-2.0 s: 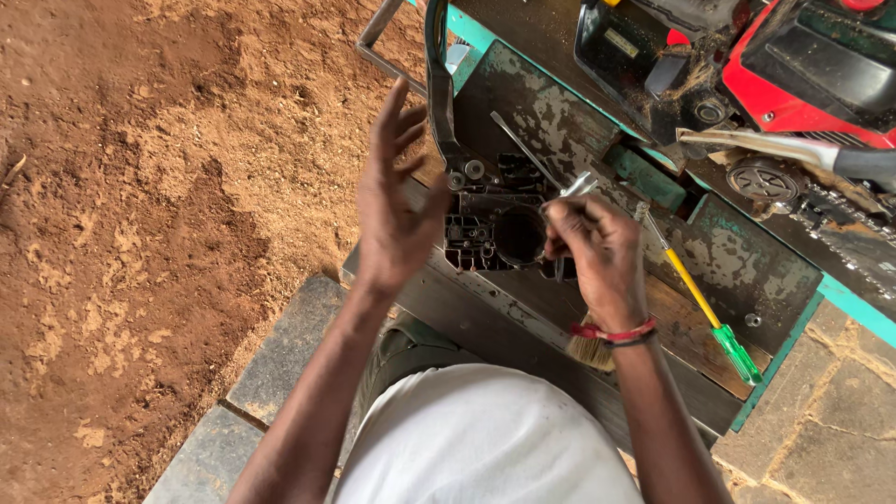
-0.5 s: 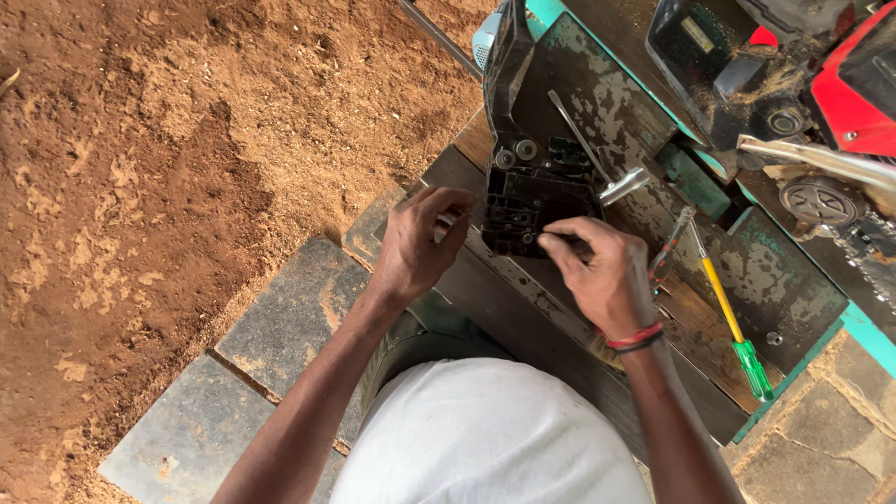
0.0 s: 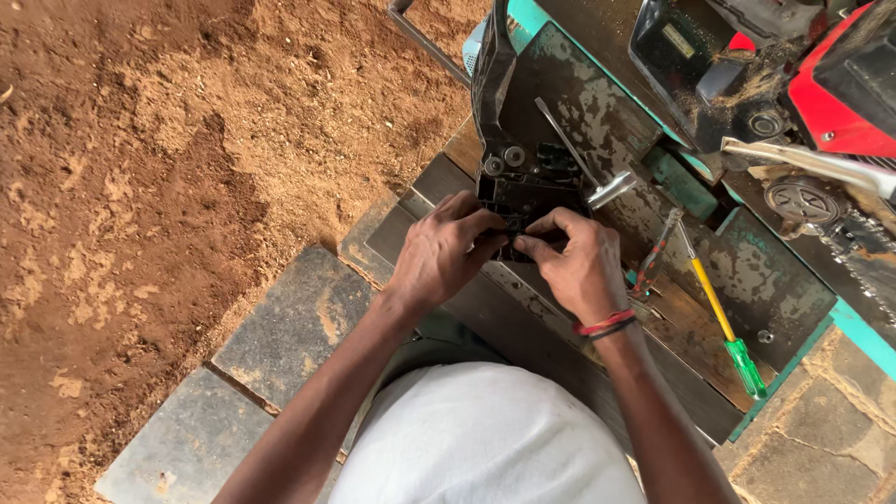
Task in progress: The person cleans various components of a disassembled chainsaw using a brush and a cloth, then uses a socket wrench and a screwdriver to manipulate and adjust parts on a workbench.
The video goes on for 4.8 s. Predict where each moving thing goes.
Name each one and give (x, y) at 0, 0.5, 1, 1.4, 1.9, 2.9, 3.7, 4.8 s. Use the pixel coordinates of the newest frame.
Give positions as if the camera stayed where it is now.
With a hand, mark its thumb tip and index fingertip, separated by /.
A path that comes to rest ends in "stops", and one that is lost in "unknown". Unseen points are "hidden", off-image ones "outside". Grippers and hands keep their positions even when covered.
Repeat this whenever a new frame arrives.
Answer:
black chainsaw side cover with brake handle: (521, 207) (520, 207) (523, 211) (526, 214) (532, 207) (542, 200) (515, 204) (574, 43)
paintbrush: (630, 297) (630, 297) (630, 297) (630, 297) (630, 297) (630, 297) (689, 229) hidden
left hand: (501, 240)/(496, 224) (500, 235)/(499, 227) (503, 238)/(496, 230) (502, 243)/(492, 230) (491, 197)/(480, 179) (524, 162)/(471, 177) (496, 107)/(463, 101) (509, 8)/outside
right hand: (520, 240)/(531, 230) (525, 247)/(530, 230) (522, 254)/(533, 236) (526, 255)/(534, 235) (527, 249)/(537, 243) (634, 243)/(666, 244) (572, 222)/(588, 228) (706, 66)/(728, 52)

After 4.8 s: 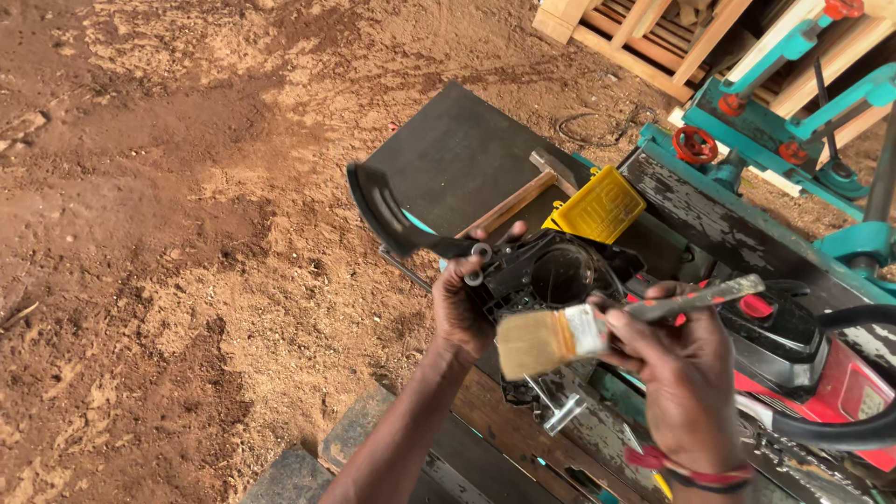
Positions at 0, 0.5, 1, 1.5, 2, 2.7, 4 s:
black chainsaw side cover with brake handle: (532, 280) (513, 275) (516, 263) (509, 288) (488, 274) (486, 254) (495, 279)
paintbrush: (585, 330) (597, 258) (521, 313) (550, 253) (555, 277) (546, 313) (608, 285)
left hand: (475, 257)/(483, 231) (476, 269)/(478, 240) (464, 262)/(470, 234) (460, 273)/(465, 245) (439, 269)/(450, 244) (427, 252)/(432, 229) (433, 264)/(445, 237)
right hand: (642, 313)/(662, 298) (578, 279)/(605, 281) (554, 286)/(561, 285) (567, 262)/(570, 253) (543, 298)/(540, 279) (561, 336)/(559, 326) (589, 270)/(590, 268)

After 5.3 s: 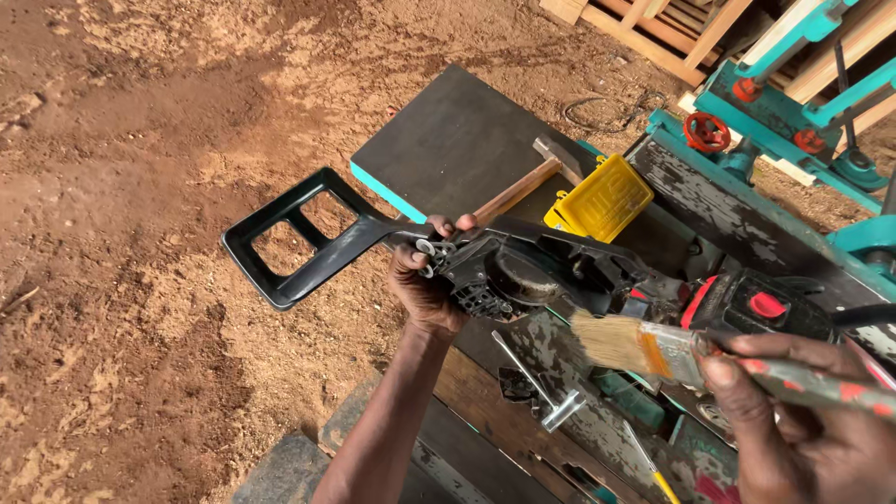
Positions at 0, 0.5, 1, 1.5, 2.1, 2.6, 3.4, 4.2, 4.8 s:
black chainsaw side cover with brake handle: (497, 273) (508, 278) (499, 283) (511, 288) (506, 271) (504, 248) (508, 251) (502, 239) (462, 309)
paintbrush: (675, 353) (603, 299) (578, 283) (573, 301) (561, 332) (587, 317) (537, 368) (594, 487) (636, 490)
small black plastic plate: (517, 385) (517, 385) (517, 385) (517, 385) (517, 385) (517, 385) (517, 385) (517, 385) (552, 364)
left hand: (423, 254)/(443, 229) (443, 260)/(472, 232) (462, 261)/(482, 236) (478, 263)/(496, 241) (456, 252)/(470, 224) (409, 219)/(447, 222) (415, 224)/(478, 218) (427, 225)/(443, 198) (398, 278)/(410, 269)
right hand: (720, 363)/(742, 353) (589, 288)/(592, 278) (571, 283)/(584, 272) (556, 287)/(566, 278) (530, 329)/(535, 308) (582, 344)/(588, 329) (522, 378)/(529, 360) (576, 455)/(587, 463) (530, 364)/(537, 356)

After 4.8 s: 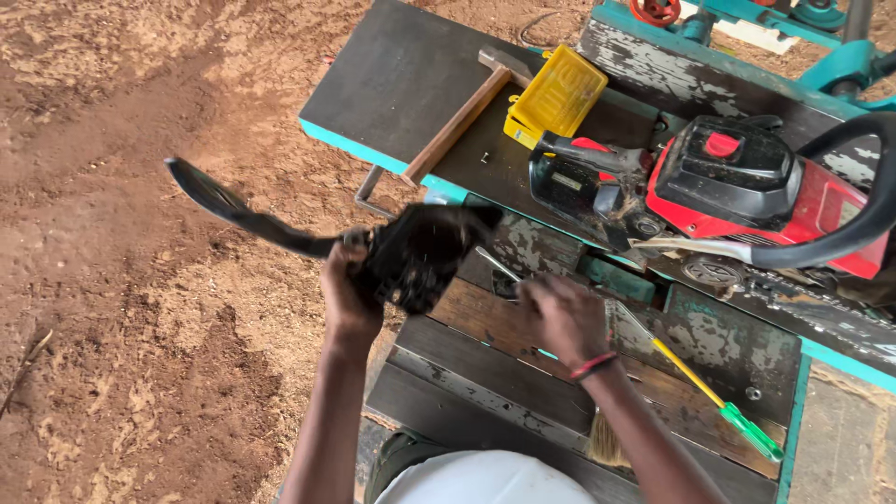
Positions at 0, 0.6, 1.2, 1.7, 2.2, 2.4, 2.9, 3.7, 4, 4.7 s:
black chainsaw side cover with brake handle: (413, 259) (451, 335) (495, 348) stops
small black plastic plate: (510, 287) (557, 263) (600, 294) (605, 282) (645, 264) (655, 296) hidden hidden hidden (598, 308)
dirty brown cloth: (868, 291) (868, 291) (868, 291) (822, 260) outside (715, 312) (623, 315) (608, 338) (623, 324) (618, 342)
metal T-shaped socket wrench: (504, 269) (537, 266) (553, 247) stops
left hand: (357, 249)/(367, 237) (418, 284)/(414, 286) (519, 251)/(525, 252) (510, 234)/(565, 239) (546, 220)/(600, 224) (585, 243)/(634, 248) (540, 275)/(559, 303) (549, 295)/(565, 298) (530, 257)/(579, 273) (544, 281)/(568, 280)
right hand: (516, 295)/(522, 285) (541, 250)/(539, 256) (591, 283)/(576, 281) (799, 267)/(838, 261) outside (612, 314)/(629, 268) (598, 237)/(607, 231) (585, 272)/(587, 272) (582, 283)/(585, 266) (602, 266)/(604, 267)

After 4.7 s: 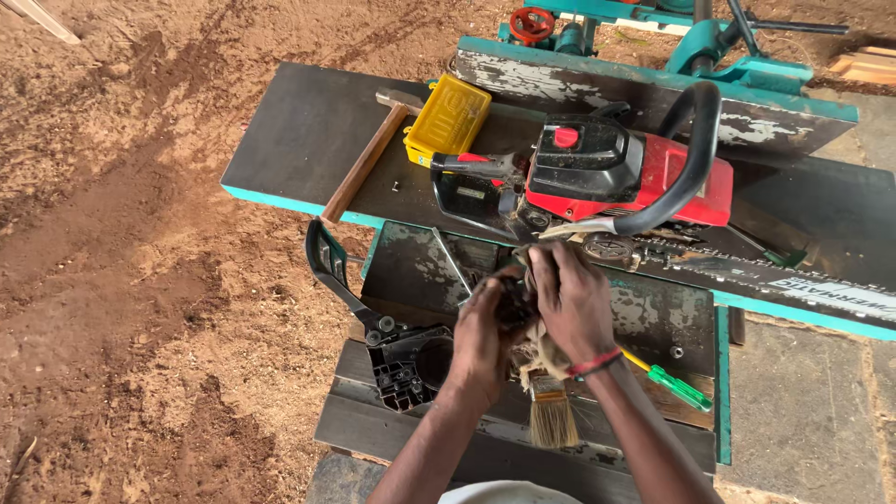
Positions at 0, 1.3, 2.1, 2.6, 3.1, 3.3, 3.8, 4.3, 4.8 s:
small black plastic plate: (512, 301) (464, 275) hidden hidden hidden hidden (495, 277) (456, 286) hidden
dirty brown cloth: (539, 329) (527, 330) (478, 289) (500, 283) (491, 279) (499, 281) (551, 275) (493, 304) (537, 306)
left hand: (488, 282)/(515, 274) (440, 255)/(456, 238) (471, 281)/(520, 271) (518, 311)/(539, 302) (461, 265)/(514, 245) (473, 271)/(517, 263) (484, 260)/(503, 248) (433, 241)/(445, 250) (404, 303)/(368, 288)
right hand: (534, 255)/(539, 254) (533, 290)/(529, 276) (467, 303)/(474, 277) (497, 287)/(508, 282) (497, 289)/(496, 252) (491, 271)/(497, 258) (588, 192)/(554, 192) (532, 208)/(514, 203) (571, 311)/(560, 279)

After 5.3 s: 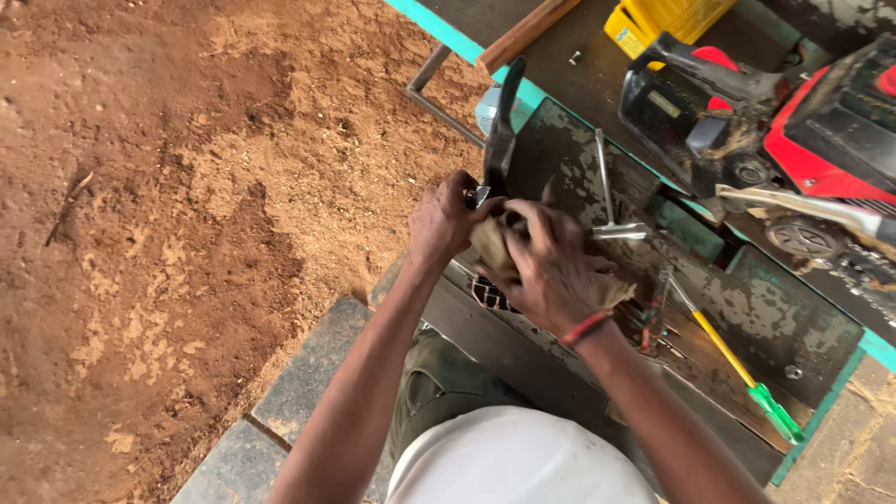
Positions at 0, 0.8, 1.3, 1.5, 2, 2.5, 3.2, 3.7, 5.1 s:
black chainsaw side cover with brake handle: (493, 273) (488, 272) (513, 262) (514, 257) (578, 236) (597, 231) (577, 229) (575, 229) (576, 220)
dirty brown cloth: (525, 252) (527, 235) (570, 227) (568, 261) (614, 258) (846, 334) (642, 287) (772, 296) outside
left hand: (505, 205)/(471, 190) (501, 201)/(465, 192) (498, 199)/(465, 192) (495, 201)/(467, 188) (559, 251)/(543, 186) (556, 224)/(543, 192) (552, 221)/(531, 203) (556, 205)/(531, 187) (636, 243)/(630, 237)
right hand: (485, 270)/(497, 229) (514, 258)/(511, 239) (577, 263)/(580, 244) (572, 323)/(578, 274) (573, 313)/(593, 277) (887, 328)/(879, 295) (620, 308)/(616, 303) (783, 270)/(789, 287) (629, 279)/(626, 269)

